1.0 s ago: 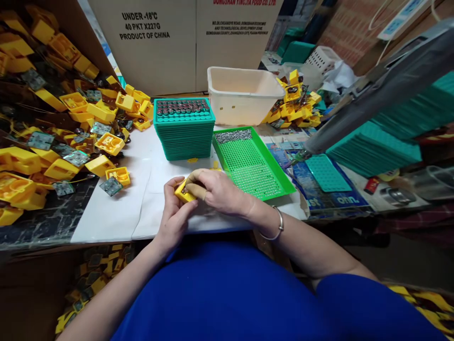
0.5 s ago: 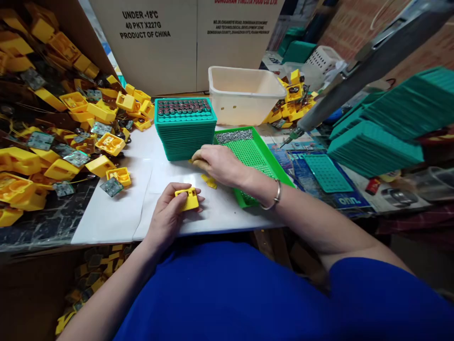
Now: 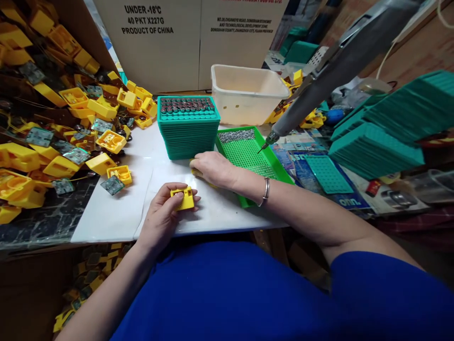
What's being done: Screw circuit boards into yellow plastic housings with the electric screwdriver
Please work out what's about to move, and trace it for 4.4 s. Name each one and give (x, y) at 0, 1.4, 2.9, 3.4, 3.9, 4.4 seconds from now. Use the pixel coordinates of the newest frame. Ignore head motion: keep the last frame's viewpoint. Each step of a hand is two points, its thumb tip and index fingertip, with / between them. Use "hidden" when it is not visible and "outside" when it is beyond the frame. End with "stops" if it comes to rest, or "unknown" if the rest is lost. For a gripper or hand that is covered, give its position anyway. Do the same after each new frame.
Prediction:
grey electric screwdriver: (337, 68) (337, 68) (337, 68) (337, 68) (337, 68) (324, 76)
yellow plastic housing: (183, 198) (205, 198) (210, 197) (215, 203) (216, 199) (224, 197)
small yellow battery cover: hidden (219, 193) (215, 195) (215, 201) (217, 195) (225, 193)
left hand: (186, 193)/(185, 188) (207, 193)/(209, 187) (213, 199)/(214, 186) (217, 207)/(221, 196) (227, 197)/(223, 192) (238, 192)/(230, 192)
right hand: (196, 171)/(196, 173) (219, 193)/(218, 187) (217, 195)/(216, 189) (213, 202)/(213, 193) (264, 169)/(261, 177) (283, 111)/(266, 120)

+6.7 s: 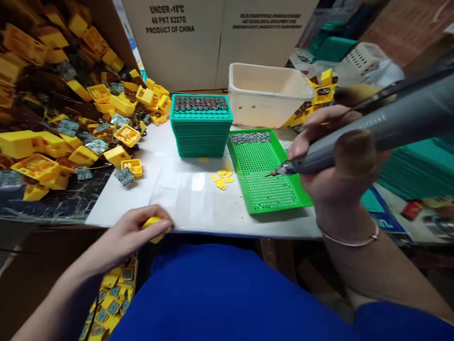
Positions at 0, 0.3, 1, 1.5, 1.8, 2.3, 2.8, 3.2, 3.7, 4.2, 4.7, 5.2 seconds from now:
grey electric screwdriver: (383, 128) (385, 80) stops
yellow plastic housing: (132, 168) (132, 168) (139, 176) (169, 171) (179, 203) (162, 207) (170, 208) (173, 207) (194, 200) (196, 196) (184, 194) (185, 194)
small square circuit board: (125, 176) (125, 176) (131, 194) (187, 184) (195, 184) (159, 187) (159, 187) (159, 187) (189, 185) (203, 176) (193, 182) (196, 183)
small round black speaker: hidden hidden (149, 190) (171, 194) (177, 181) (177, 181) (186, 190) (190, 192) (200, 198) hidden hidden hidden
left hand: (175, 221)/(174, 225) (128, 183)/(123, 181) (138, 170)/(134, 173) (163, 171)/(165, 173) (173, 209)/(173, 214) (155, 216)/(156, 214) (166, 217)/(166, 213) (173, 216)/(173, 198) (197, 208)/(194, 192) (204, 207)/(200, 187) (193, 203)/(184, 187) (192, 204)/(184, 187)

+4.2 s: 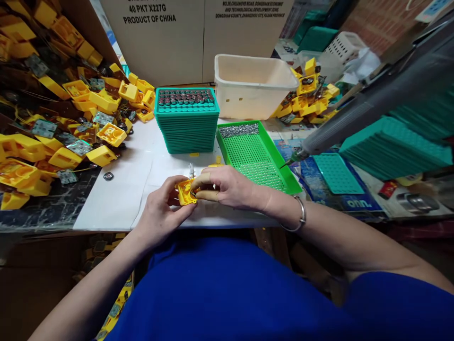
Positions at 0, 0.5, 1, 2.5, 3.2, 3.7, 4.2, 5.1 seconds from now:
yellow plastic housing: (187, 192) (175, 191) (176, 191) (184, 194) (182, 182) (182, 179) (176, 176) (193, 192)
small square circuit board: (191, 171) (183, 178) (186, 179) hidden (192, 194) (194, 195) (191, 189) (192, 194)
left hand: (195, 203)/(190, 183) (184, 199)/(175, 184) (184, 200)/(175, 184) (183, 197)/(187, 180) (185, 186)/(187, 174) (190, 185)/(185, 172) (184, 182)/(177, 166) (193, 190)/(199, 180)
right hand: (194, 197)/(190, 193) (200, 186)/(200, 187) (203, 188)/(203, 191) (201, 192)/(187, 178) (198, 198)/(192, 183) (197, 205)/(192, 180) (189, 198)/(194, 183) (200, 191)/(191, 186)

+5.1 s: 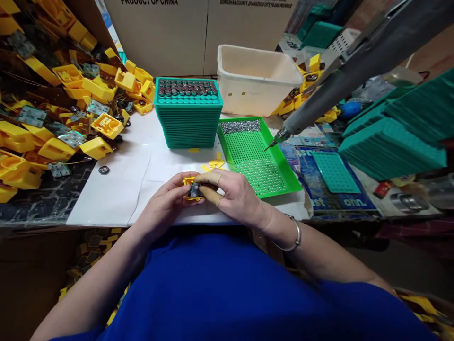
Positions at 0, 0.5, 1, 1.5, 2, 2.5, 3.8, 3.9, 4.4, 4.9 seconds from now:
grey electric screwdriver: (362, 66) (362, 66) (362, 66) (362, 66) (381, 28) (343, 70) (369, 75) (365, 78) (324, 59) (387, 53)
yellow plastic housing: (194, 189) (195, 188) (197, 187) (202, 192) (218, 189) (224, 189) (224, 189) (225, 189) (225, 189) (196, 179)
small square circuit board: (194, 190) (194, 188) (196, 187) (202, 192) (218, 189) (224, 189) (224, 189) (225, 189) (225, 189) hidden
left hand: (194, 186)/(200, 176) (194, 191)/(200, 175) (195, 190)/(202, 175) (200, 189)/(205, 180) (218, 187)/(220, 178) (226, 186)/(226, 178) (225, 187)/(228, 179) (226, 187)/(229, 178) (229, 186)/(230, 177) (205, 179)/(201, 176)
right hand: (201, 188)/(192, 182) (196, 185)/(188, 182) (197, 186)/(195, 184) (209, 183)/(207, 177) (329, 76)/(297, 89) (287, 100)/(271, 101) (273, 134)/(247, 148) (277, 133)/(247, 145) (254, 134)/(242, 136) (281, 125)/(284, 113)

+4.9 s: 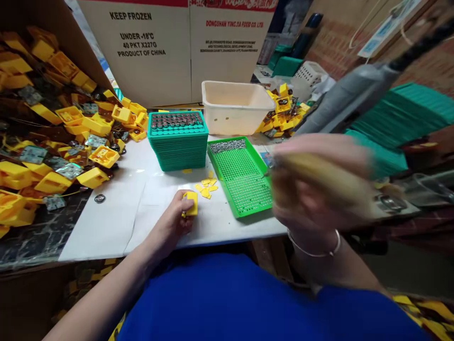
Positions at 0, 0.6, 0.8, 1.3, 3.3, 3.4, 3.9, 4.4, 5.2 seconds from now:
yellow plastic housing: (190, 203) (190, 211) (192, 210) (184, 208) (185, 205) (184, 206) (176, 207) (171, 211) (169, 209)
button cell batteries: hidden (195, 120) (191, 118) (186, 204) hidden hidden (180, 202) (175, 205) (173, 203)
left hand: (198, 202)/(195, 198) (190, 205)/(193, 199) (192, 212)/(194, 200) (197, 217)/(187, 196) unknown
right hand: (251, 158)/(253, 148) (198, 121)/(196, 126) (195, 118)/(192, 124) (184, 205)/(184, 202) (188, 204)/(189, 206) (187, 203)/(191, 199) (194, 177)/(193, 180) (193, 177)/(191, 180) (185, 180)/(179, 180)

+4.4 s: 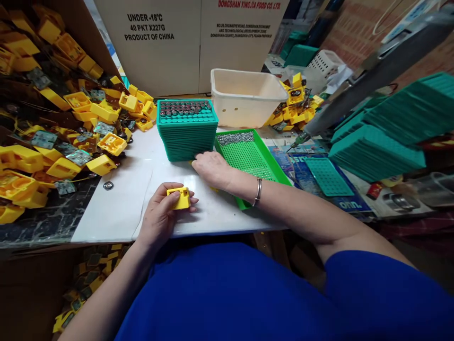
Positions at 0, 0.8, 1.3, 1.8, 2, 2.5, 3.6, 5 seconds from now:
grey electric screwdriver: (372, 71) (372, 71) (372, 71) (372, 71) (372, 71) (372, 71) (320, 92) (315, 97)
yellow plastic housing: (179, 198) (177, 196) (192, 201) (204, 196) (206, 200) (210, 198) (212, 197) (215, 200)
small yellow battery cover: hidden hidden (204, 196) (207, 193) (206, 197) (211, 194) (214, 192) (217, 195)
button cell batteries: (183, 192) (181, 190) (197, 196) (200, 193) hidden hidden hidden hidden
left hand: (182, 192)/(181, 188) (181, 190)/(179, 187) (197, 195)/(197, 189) (208, 199)/(208, 186) (211, 203)/(213, 191) (215, 198)/(215, 190) (218, 190)/(217, 188) (222, 192)/(219, 192)
right hand: (200, 166)/(198, 170) (192, 168)/(186, 169) (202, 201)/(208, 200) (210, 194)/(209, 191) (207, 198)/(209, 193) unknown

